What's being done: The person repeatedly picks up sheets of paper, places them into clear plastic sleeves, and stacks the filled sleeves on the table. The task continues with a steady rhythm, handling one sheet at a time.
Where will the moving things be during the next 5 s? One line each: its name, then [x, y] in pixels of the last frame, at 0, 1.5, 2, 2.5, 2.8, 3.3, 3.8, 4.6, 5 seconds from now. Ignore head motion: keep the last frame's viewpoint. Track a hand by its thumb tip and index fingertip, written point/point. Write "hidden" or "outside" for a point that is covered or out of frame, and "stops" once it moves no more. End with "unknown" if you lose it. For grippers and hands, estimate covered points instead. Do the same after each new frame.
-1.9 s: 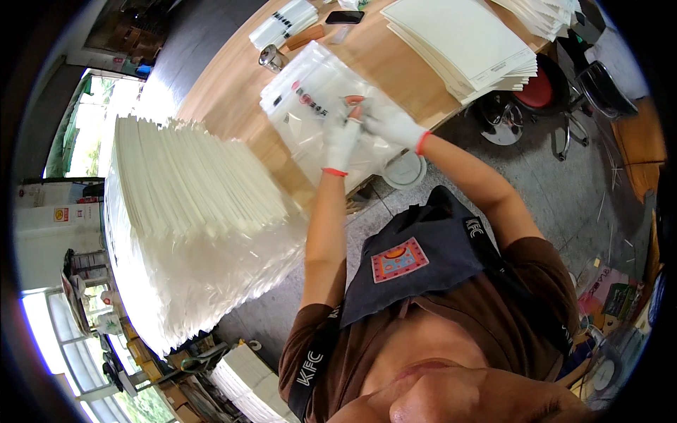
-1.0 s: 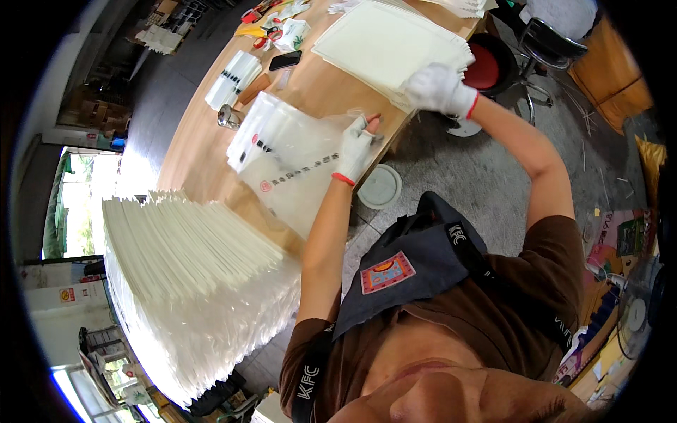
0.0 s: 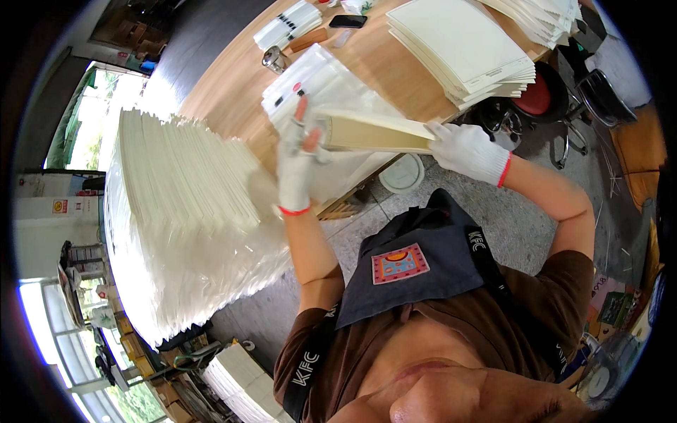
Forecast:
clear printed plastic sleeve: [323, 148] [357, 172] [346, 145] [141, 207] [127, 232] [113, 219] [113, 219] hidden hidden
cream paper sheet: [376, 132] [352, 167] [340, 138] [117, 201] [115, 226] hidden hidden hidden hidden
clear printed plastic sleeve: [328, 93] [328, 93] [328, 93] [328, 93] [328, 93] [331, 123] [330, 118] [335, 118] [334, 123]
left hand: [319, 131]/[314, 103] [356, 245]/[351, 247] [344, 201]/[343, 204] [88, 330]/[87, 317] [131, 315]/[131, 316] [348, 168]/[345, 165] [339, 151]/[338, 153] [339, 145]/[334, 141] [346, 160]/[340, 157]
right hand: [441, 151]/[442, 143] [434, 211]/[441, 207] [412, 150]/[413, 149] [205, 142]/[213, 153] [135, 206]/[156, 207] [381, 148]/[378, 160] [344, 150]/[345, 160] [407, 170]/[411, 180] [397, 172]/[403, 181]

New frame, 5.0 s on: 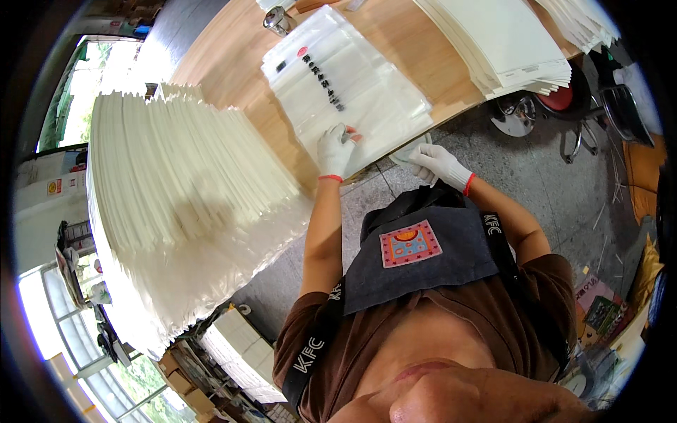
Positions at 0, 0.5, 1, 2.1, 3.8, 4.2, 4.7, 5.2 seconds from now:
clear printed plastic sleeve: [345, 93] [348, 95] [338, 80] [354, 106] [359, 98] [379, 125] [342, 144] [347, 96]
cream paper sheet: [502, 37] [502, 37] [502, 37] [502, 37] [485, 89] [479, 80] [365, 126] [354, 98]
left hand: [356, 135]/[350, 131] [311, 84]/[309, 87] [290, 78]/[290, 83] [354, 110]/[356, 106] [425, 101]/[431, 89] [453, 150]/[446, 105] [417, 183]/[419, 144] [420, 133]/[432, 123]
right hand: [412, 156]/[417, 166] [405, 147]/[409, 157] [334, 84]/[336, 84] [410, 119]/[420, 121] [513, 117]/[510, 103] [473, 118]/[473, 109] [444, 152]/[443, 139] [394, 133]/[395, 116]

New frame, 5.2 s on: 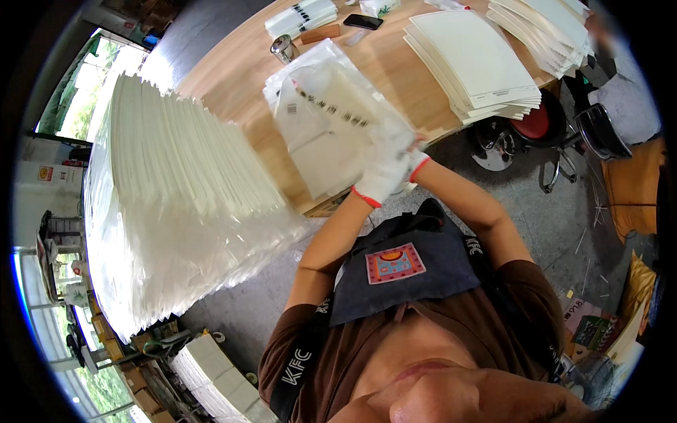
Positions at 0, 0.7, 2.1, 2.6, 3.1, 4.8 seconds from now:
clear printed plastic sleeve: [341, 114] [369, 170] [115, 194] [101, 219] [101, 219] hidden
cream paper sheet: [347, 116] [368, 164] [95, 168] [100, 199] hidden hidden
clear printed plastic sleeve: [317, 74] [317, 74] [317, 74] [317, 74] [341, 114] [352, 110]
left hand: [403, 148]/[414, 139] [347, 242]/[343, 247] [69, 314]/[60, 294] [168, 303]/[147, 311] [348, 160]/[344, 162] [418, 116]/[421, 109]
right hand: [379, 153]/[382, 138] [438, 210]/[444, 207] [196, 98]/[232, 108] [164, 132]/[194, 145] [398, 166]/[396, 178] [482, 106]/[483, 101]

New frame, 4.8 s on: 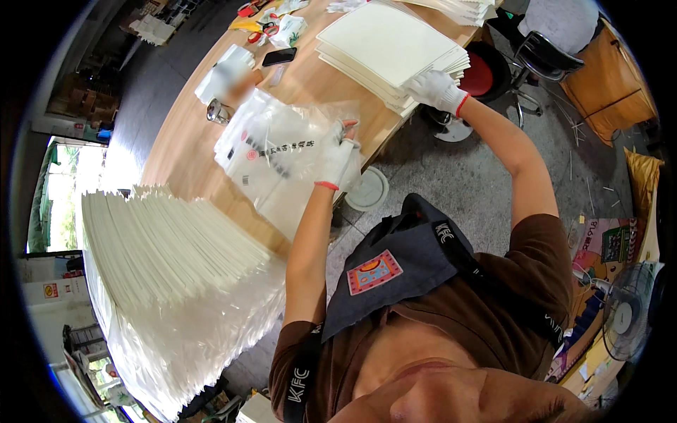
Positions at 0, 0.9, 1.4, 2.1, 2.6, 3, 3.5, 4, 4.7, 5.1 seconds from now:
clear printed plastic sleeve: [294, 150] [302, 177] [278, 181] [272, 186] [274, 176] [286, 154] [292, 179] [330, 202] [312, 173] [171, 236]
cream paper sheet: [389, 44] [373, 110] [337, 161] [312, 165] [322, 160] [307, 170] [305, 200] [321, 201] [303, 167] [155, 236]
left hand: [354, 130]/[355, 122] [364, 155]/[358, 138] [267, 168]/[265, 147] [294, 172]/[296, 163] [271, 153]/[271, 138] [350, 207]/[355, 191] [343, 203]/[341, 193] [344, 275]/[342, 281] [311, 233]/[314, 239] [168, 328]/[166, 323]
right hand: [412, 91]/[411, 86] [392, 141]/[392, 130] [405, 162]/[409, 157] [348, 161]/[342, 164] [396, 157]/[397, 150] [350, 149]/[340, 148] [353, 188]/[341, 168] [418, 212]/[422, 211] [371, 169]/[370, 172] [252, 173]/[245, 179]

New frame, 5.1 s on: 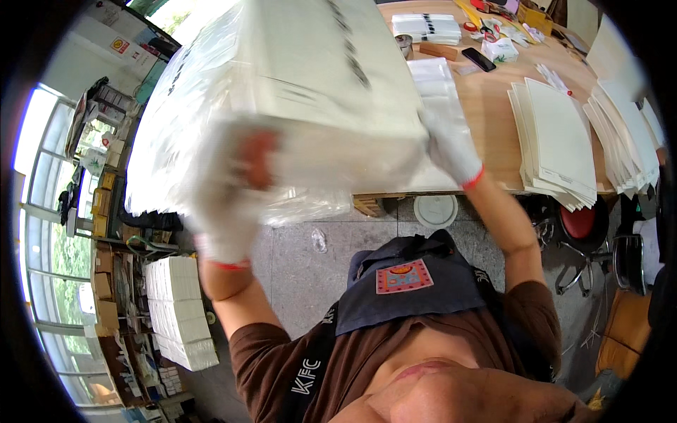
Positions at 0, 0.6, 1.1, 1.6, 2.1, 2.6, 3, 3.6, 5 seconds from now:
clear printed plastic sleeve: [328, 79] [191, 90] [191, 90] hidden hidden hidden hidden hidden hidden
cream paper sheet: [328, 63] [201, 73] hidden hidden hidden hidden hidden hidden hidden
clear printed plastic sleeve: [434, 106] [434, 106] [420, 127] [431, 123] [441, 144] [430, 128] [429, 137] [426, 143] [423, 187]
cream paper sheet: [559, 135] [559, 135] [559, 135] [559, 135] [559, 135] [557, 133] [520, 173] [482, 150] [424, 184]
left hand: [256, 133]/[260, 128] [252, 214]/[235, 204] [407, 166]/[404, 167] [408, 105]/[409, 101] [471, 198]/[482, 196] [486, 159]/[490, 157] [484, 166]/[489, 164] [433, 106]/[444, 99] [378, 242]/[370, 244]
right hand: [420, 111]/[402, 108] [312, 72]/[324, 98] [450, 186]/[441, 196] [448, 167]/[454, 178] [441, 158]/[446, 154] [543, 176]/[544, 170] [536, 202]/[532, 196] [506, 208]/[511, 199] [468, 252]/[473, 251]

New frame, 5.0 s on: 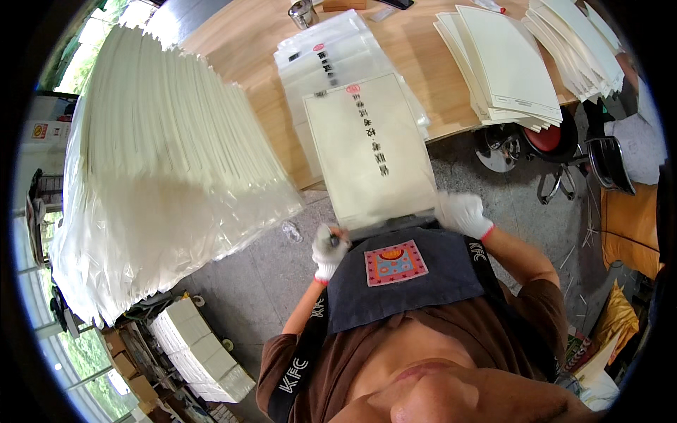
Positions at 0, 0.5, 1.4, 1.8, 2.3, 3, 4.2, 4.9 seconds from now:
clear printed plastic sleeve: [372, 157] [370, 128] [73, 175] [62, 177] [62, 177] hidden hidden hidden
cream paper sheet: [372, 150] [369, 118] [64, 167] hidden hidden hidden hidden hidden
clear printed plastic sleeve: [330, 58] [330, 58] [330, 58] [330, 58] [352, 90] [357, 94] [349, 106] [347, 130]
cream paper sheet: [508, 61] [508, 61] [508, 61] [508, 61] [508, 61] [508, 61] [463, 120] [392, 121]
left hand: [345, 227]/[337, 232] [337, 211]/[334, 212] [57, 287]/[51, 289] [335, 178]/[330, 169] [349, 126]/[343, 129] [418, 126]/[428, 117] [429, 122]/[434, 114] [397, 150]/[404, 108]
right hand: [441, 207]/[446, 204] [448, 177]/[451, 176] [69, 138]/[101, 139] [303, 107]/[304, 124] [376, 144]/[369, 154] [365, 107]/[369, 110] [500, 137]/[496, 128] [449, 155]/[449, 151]

